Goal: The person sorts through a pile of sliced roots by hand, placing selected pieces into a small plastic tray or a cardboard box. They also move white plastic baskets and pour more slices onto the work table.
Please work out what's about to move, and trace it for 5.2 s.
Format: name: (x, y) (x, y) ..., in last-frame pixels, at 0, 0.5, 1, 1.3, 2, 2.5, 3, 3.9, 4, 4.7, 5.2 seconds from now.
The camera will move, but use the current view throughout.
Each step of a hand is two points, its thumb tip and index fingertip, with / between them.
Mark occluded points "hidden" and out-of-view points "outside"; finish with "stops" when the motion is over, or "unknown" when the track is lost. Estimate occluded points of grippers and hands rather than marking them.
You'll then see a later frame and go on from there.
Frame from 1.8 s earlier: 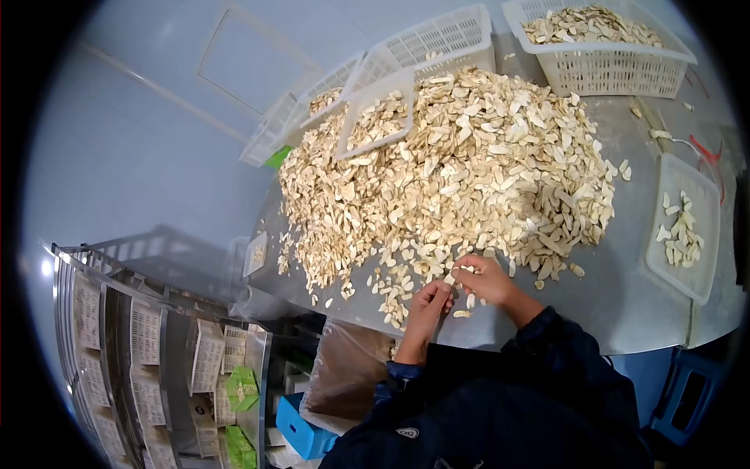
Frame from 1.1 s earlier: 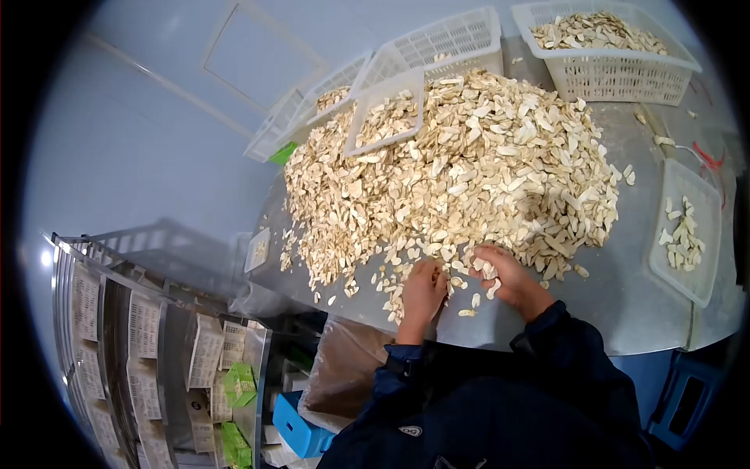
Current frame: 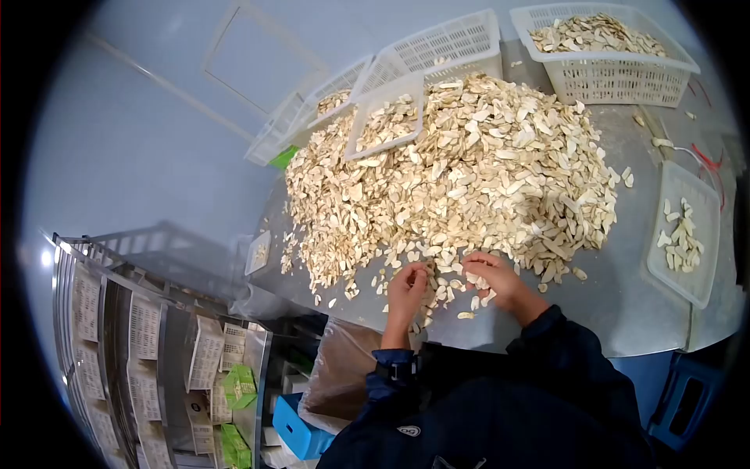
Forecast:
left hand: (423, 271)/(426, 267) (433, 259)/(433, 252) (422, 266)/(422, 257) (430, 269)/(429, 263) (416, 279)/(415, 274) (420, 277)/(417, 271) (424, 278)/(422, 270) (399, 283)/(398, 279) (397, 275)/(395, 269) (405, 284)/(401, 281) (405, 291)/(411, 291)

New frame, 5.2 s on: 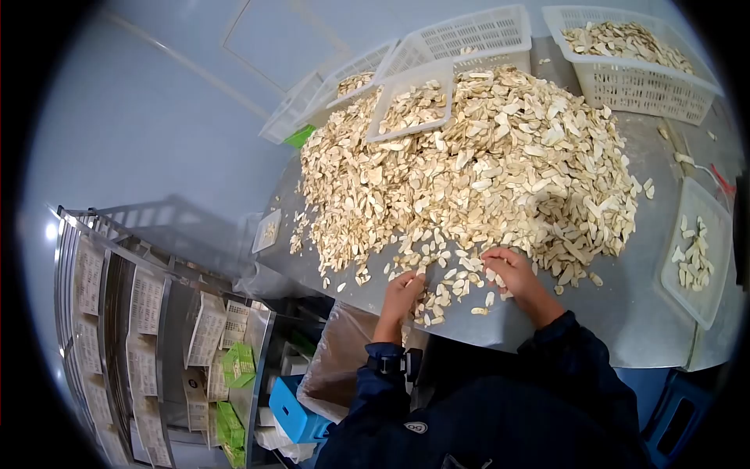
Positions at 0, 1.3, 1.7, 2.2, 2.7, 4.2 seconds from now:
handful of pale root slices: (496, 278) (721, 215) hidden hidden hidden hidden
left hand: (420, 282)/(425, 282) (476, 273)/(478, 262) (448, 269)/(448, 264) (432, 287)/(430, 274) (396, 297)/(393, 294) (448, 297)/(442, 284)
right hand: (488, 261)/(482, 260) (733, 206)/(725, 198) (561, 274)/(564, 255) (484, 319)/(487, 312) (477, 269)/(466, 265) (481, 264)/(475, 264)

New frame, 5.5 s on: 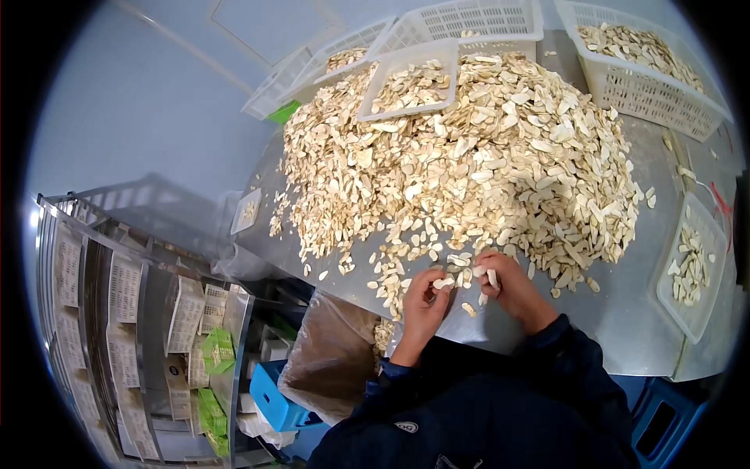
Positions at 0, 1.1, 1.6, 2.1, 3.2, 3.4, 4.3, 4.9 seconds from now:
handful of pale root slices: (490, 277) (494, 279) (501, 270) (501, 270) (513, 260) (515, 260) (499, 268) (489, 274)
left hand: (447, 286)/(444, 273) (439, 277)/(440, 268) (448, 281)/(446, 270) (468, 284)/(468, 269) (448, 280)/(451, 265) (483, 266)/(488, 249) (451, 273)/(453, 265) (450, 271)/(453, 265)
right hand: (480, 264)/(476, 265) (482, 262)/(481, 265) (495, 245)/(491, 250) (493, 248)/(489, 248) (509, 240)/(505, 240) (511, 239)/(506, 238) (494, 253)/(491, 252) (475, 273)/(473, 273)

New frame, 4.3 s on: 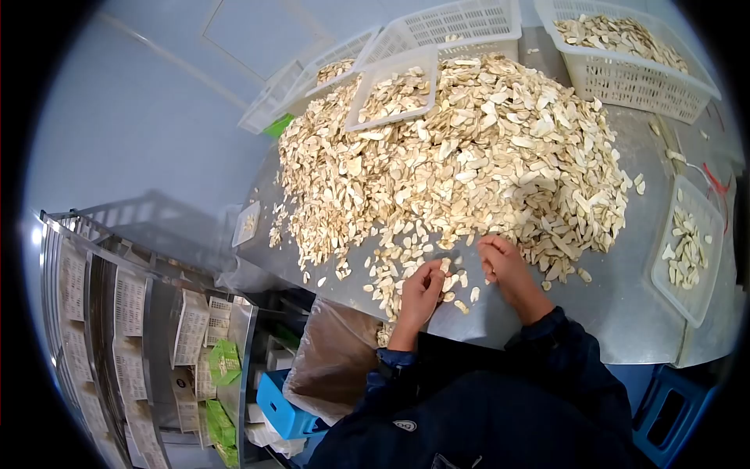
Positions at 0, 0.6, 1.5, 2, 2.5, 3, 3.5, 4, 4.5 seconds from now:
handful of pale root slices: (486, 264) (477, 270) (480, 267) (473, 278) (479, 268) (484, 269) (486, 268) (483, 272) (479, 266)
left hand: (441, 271)/(443, 264) (439, 269)/(442, 264) (445, 274)/(442, 275) (438, 269)/(447, 269) (432, 271)/(435, 274) (453, 251)/(448, 234) (454, 259)/(457, 247) (445, 271)/(443, 258) (450, 270)/(450, 254)
right hand: (480, 249)/(477, 248) (463, 269)/(462, 270) (465, 268)/(466, 267) (461, 264)/(458, 267) (471, 253)/(468, 254) (477, 253)/(472, 246) (476, 252)/(470, 250) (474, 253)/(469, 253) (465, 264)/(461, 265)

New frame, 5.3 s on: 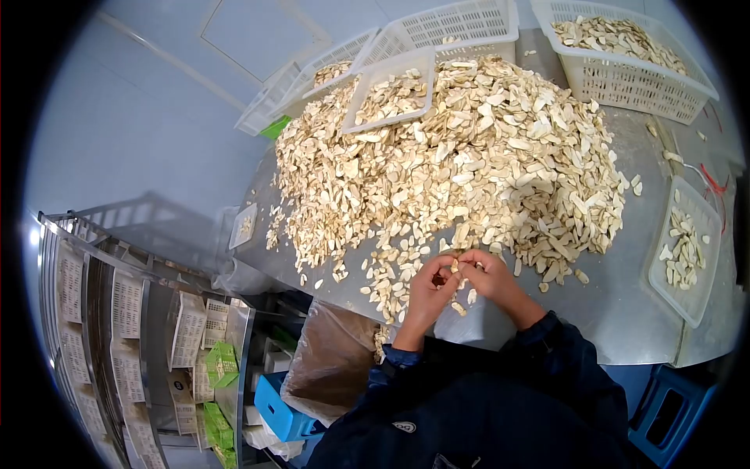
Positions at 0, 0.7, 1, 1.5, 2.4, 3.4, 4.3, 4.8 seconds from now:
handful of pale root slices: (478, 267) (478, 267) (478, 267) (481, 266) (492, 254) (490, 271) (480, 272) (479, 276)
thin long root slice: hidden hidden hidden hidden hidden (449, 243) (460, 250) (427, 249)
left hand: (458, 277)/(454, 259) (457, 276)/(452, 261) (456, 276)/(453, 262) (446, 272)/(448, 259) (465, 238)/(462, 228) (451, 248)/(448, 244) (459, 255)/(464, 249) (429, 252)/(432, 246)
right hand: (461, 267)/(458, 267) (460, 268)/(458, 265) (460, 268)/(459, 267) (463, 263)/(462, 262) (477, 249)/(475, 248) (478, 247)/(472, 249) (476, 245)/(463, 261) (469, 254)/(461, 261)

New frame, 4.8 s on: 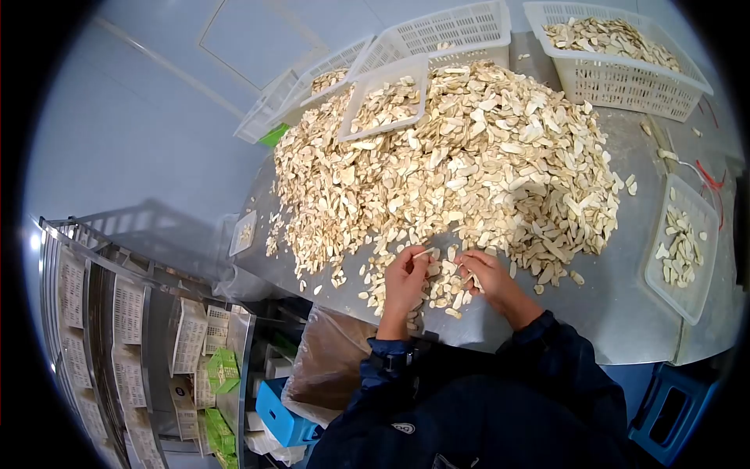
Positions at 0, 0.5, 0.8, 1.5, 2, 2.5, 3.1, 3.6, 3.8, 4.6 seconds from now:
left hand: (424, 256)/(427, 251) (426, 272)/(422, 261) (438, 275)/(433, 262) (437, 272)/(433, 259) (426, 256)/(433, 250) (419, 258)/(420, 252) (429, 259)/(426, 249) (409, 252)/(409, 245) (421, 255)/(419, 249) (438, 260)/(435, 252)

